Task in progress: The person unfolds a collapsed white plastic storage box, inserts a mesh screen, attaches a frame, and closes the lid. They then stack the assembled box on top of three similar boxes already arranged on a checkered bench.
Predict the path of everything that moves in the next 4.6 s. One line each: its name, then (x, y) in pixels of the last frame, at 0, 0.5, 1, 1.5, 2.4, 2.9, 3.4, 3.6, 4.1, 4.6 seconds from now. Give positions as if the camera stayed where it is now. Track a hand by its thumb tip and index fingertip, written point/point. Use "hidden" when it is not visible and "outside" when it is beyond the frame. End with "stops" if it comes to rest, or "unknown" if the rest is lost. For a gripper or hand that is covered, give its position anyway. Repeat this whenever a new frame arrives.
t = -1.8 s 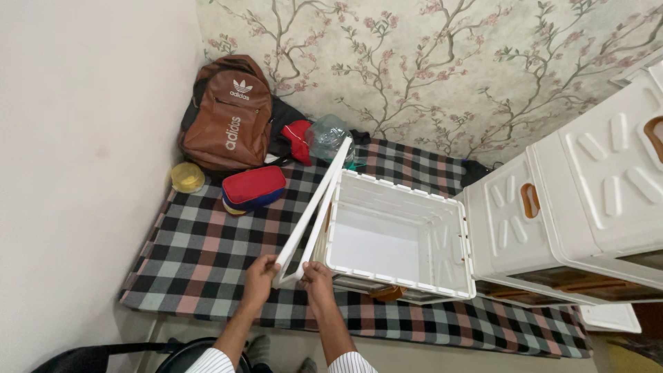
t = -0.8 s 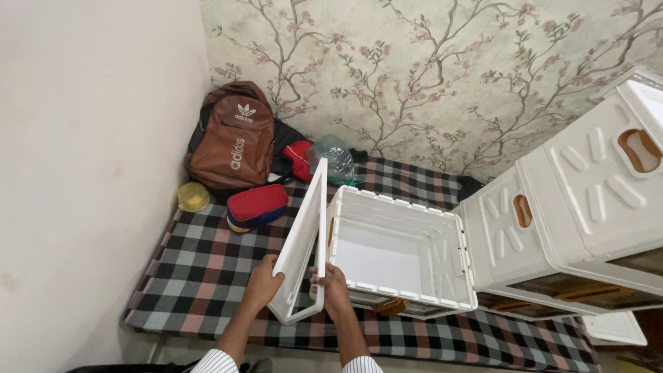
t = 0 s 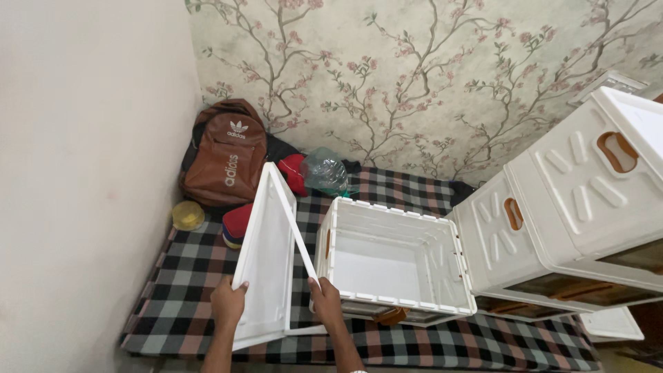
white plastic lid: (265, 259) (264, 243) (290, 237) (289, 256) (277, 239) (280, 245) (284, 263) (279, 267) (279, 272) (274, 275)
white rectangular plastic frame: (295, 254) (280, 240) (299, 250) (304, 261) (306, 248) (300, 254) (301, 268) (301, 268) (303, 273) (304, 276)
left hand: (245, 282)/(236, 280) (265, 285)/(257, 279) (270, 304)/(264, 309) (284, 281)/(275, 287) (267, 267)/(263, 266) (286, 265)/(271, 254) (295, 250)/(269, 227) (289, 248)/(276, 241) (287, 252)/(277, 252) (280, 260)/(272, 259)
right hand: (311, 278)/(312, 292) (293, 286)/(295, 283) (304, 250)/(298, 242) (319, 243)/(313, 264) (323, 264)/(319, 279) (315, 249)/(311, 236) (305, 256)/(299, 255) (312, 252)/(298, 257) (317, 260)/(307, 270) (318, 266)/(310, 275)

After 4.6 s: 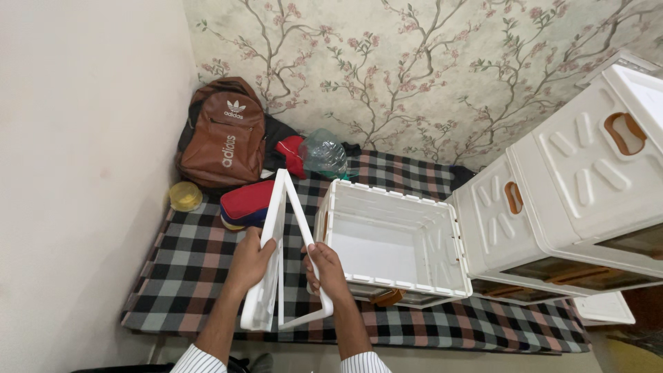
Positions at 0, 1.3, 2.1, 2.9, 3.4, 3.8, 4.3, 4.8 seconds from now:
white plastic lid: (268, 254) (283, 219) (260, 228) stops
white rectangular plastic frame: (297, 254) (299, 247) (331, 224) (347, 214) (350, 227) (377, 226) (393, 226) (425, 227)
left hand: (273, 238)/(266, 238) (276, 259)/(267, 250) (245, 252)/(218, 245) (296, 260)/(279, 248) (306, 260)/(291, 256) (330, 267)/(323, 271) (384, 291)/(375, 286) (368, 280)/(359, 273)
right hand: (312, 245)/(304, 253) (276, 251)/(289, 259) (342, 240)/(346, 260) (385, 265)/(390, 289) (422, 291)/(421, 311) (434, 299)/(442, 289) (457, 324)/(466, 314) (489, 321)/(494, 311)

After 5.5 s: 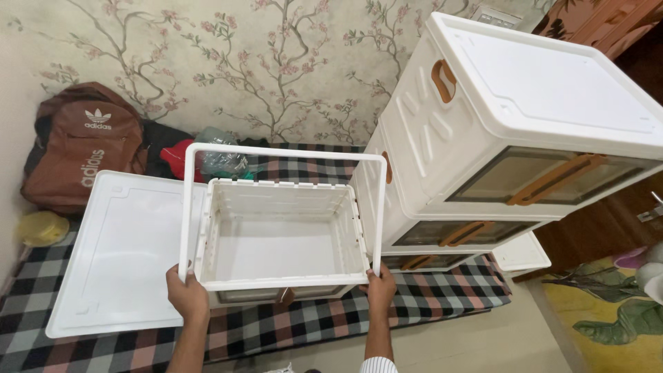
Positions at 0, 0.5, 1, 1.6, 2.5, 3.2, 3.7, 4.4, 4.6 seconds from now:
white rectangular plastic frame: (282, 218) (282, 227) (279, 228) (282, 233) stops
left hand: (189, 270)/(185, 265) (195, 268)/(187, 256) (195, 269)/(189, 256) (196, 270)/(187, 251) (208, 268)/(195, 234) (212, 258)/(201, 226) (211, 255)/(201, 225) (212, 257)/(201, 226) (215, 261)/(204, 225)
right hand: (371, 271)/(374, 261) (362, 274)/(366, 267) (361, 270)/(364, 260) (360, 271)/(364, 258) (361, 272)/(364, 253) (358, 265)/(363, 244) (356, 261)/(363, 244) (356, 265)/(364, 248) (355, 269)/(368, 253)

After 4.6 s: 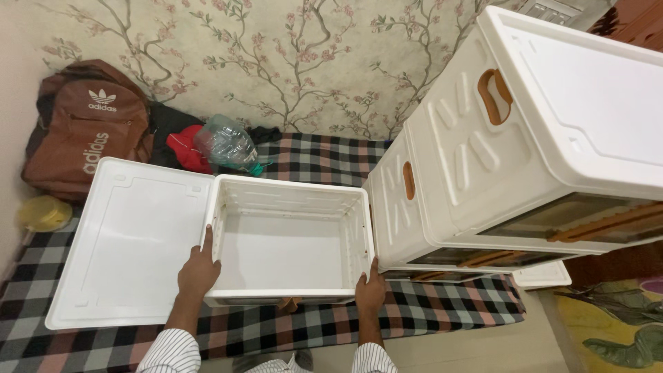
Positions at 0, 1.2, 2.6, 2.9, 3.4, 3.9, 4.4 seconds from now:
left hand: (217, 264)/(206, 225) (212, 290)/(198, 268) (125, 350)/(124, 339) (96, 349)/(99, 340) (85, 334)/(80, 334) (82, 326)/(96, 321) (97, 305)/(96, 302)
right hand: (363, 274)/(377, 258) (342, 320)/(351, 304) (218, 315)/(222, 303) (171, 316)/(177, 299) (143, 323)/(149, 313) (153, 331)/(165, 314) (158, 341)/(175, 323)

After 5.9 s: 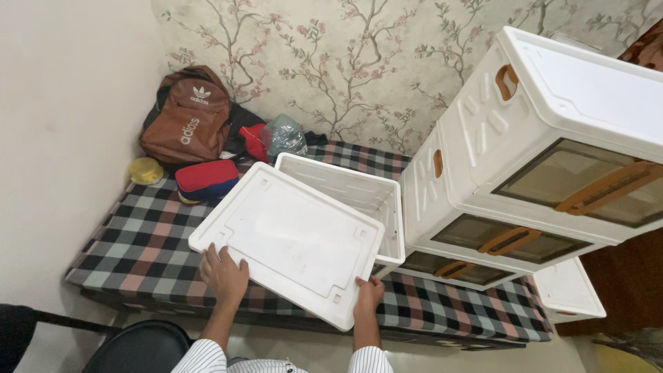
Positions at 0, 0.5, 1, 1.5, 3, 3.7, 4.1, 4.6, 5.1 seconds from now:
white plastic lid: (290, 240) (312, 236) (316, 224) (327, 209) (328, 209) (330, 212) (329, 209) stops
white storage box with brown handles: (342, 207) (342, 207) (342, 207) (342, 207) (342, 207) (342, 207) (329, 218) stops
left hand: (243, 261)/(222, 247) (242, 235)/(223, 222) (243, 220)/(232, 222) (257, 216)/(250, 212) (261, 212)/(254, 206) (268, 211)/(265, 193) (266, 211)/(257, 205) (267, 218)/(258, 217) (261, 223)/(257, 223)
right hand: (358, 277)/(370, 274) (376, 270)/(387, 269) (386, 262)/(393, 258) (388, 257)/(395, 247) (396, 256)/(400, 246) (393, 256)/(403, 243) (396, 252)/(406, 240) (395, 250)/(396, 254) (394, 250)/(394, 256)

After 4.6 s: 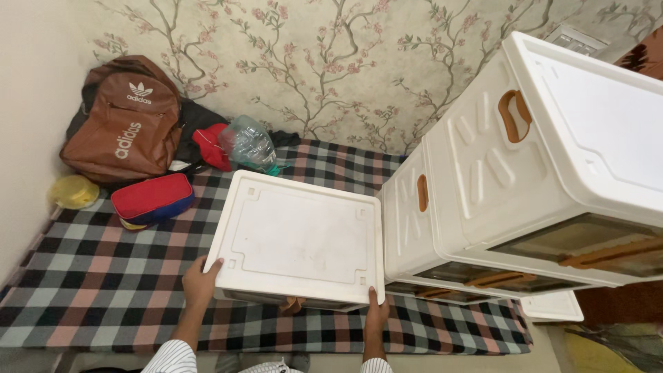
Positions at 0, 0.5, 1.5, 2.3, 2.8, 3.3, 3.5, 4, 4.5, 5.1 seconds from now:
white plastic lid: (299, 236) (298, 235) (291, 254) (283, 294) (288, 322) (286, 331) (296, 345) outside (615, 285) outside
white storage box with brown handles: (299, 252) (296, 252) (284, 272) (283, 335) outside outside outside outside outside outside
left hand: (221, 260)/(211, 257) (214, 268)/(211, 264) (193, 263)/(192, 260) (197, 372)/(178, 339) outside outside outside outside (346, 361)/(338, 346) outside
right hand: (373, 285)/(374, 286) (371, 288)/(373, 288) (347, 336)/(359, 329) (356, 367)/(372, 341) (380, 371)/(395, 342) outside/(410, 364) outside outside outside outside

